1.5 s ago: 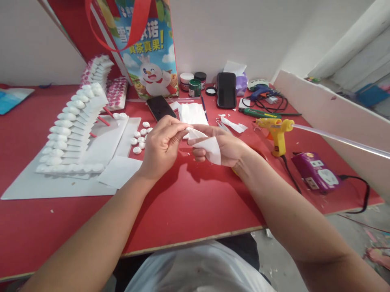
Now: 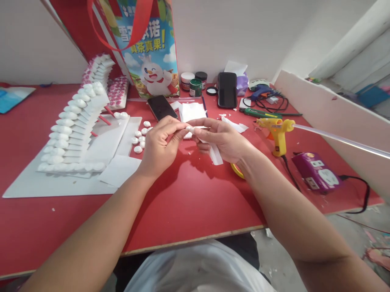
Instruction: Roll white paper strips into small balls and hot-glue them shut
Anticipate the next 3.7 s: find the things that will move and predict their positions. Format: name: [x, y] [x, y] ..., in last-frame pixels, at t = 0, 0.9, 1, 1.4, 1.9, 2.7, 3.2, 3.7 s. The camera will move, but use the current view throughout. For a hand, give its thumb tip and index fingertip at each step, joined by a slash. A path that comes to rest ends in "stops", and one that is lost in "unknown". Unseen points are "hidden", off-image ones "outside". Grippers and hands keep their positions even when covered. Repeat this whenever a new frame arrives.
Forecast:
white tissue paper strip: [210, 148] [191, 129] [191, 128] [194, 133] [196, 131] [196, 125] [206, 139] [204, 139]
left hand: [190, 129]/[193, 130] [191, 128]/[194, 129] [190, 131]/[196, 127] [195, 130]/[198, 130] [189, 125]/[194, 126] [194, 128]/[202, 122] [192, 126]/[196, 127] [189, 126]/[195, 129]
right hand: [191, 129]/[190, 126] [191, 131]/[197, 139] [191, 128]/[198, 137] [192, 130]/[198, 135] [184, 128]/[193, 133] [193, 124]/[198, 135] [205, 101]/[195, 132] [193, 123]/[191, 135]

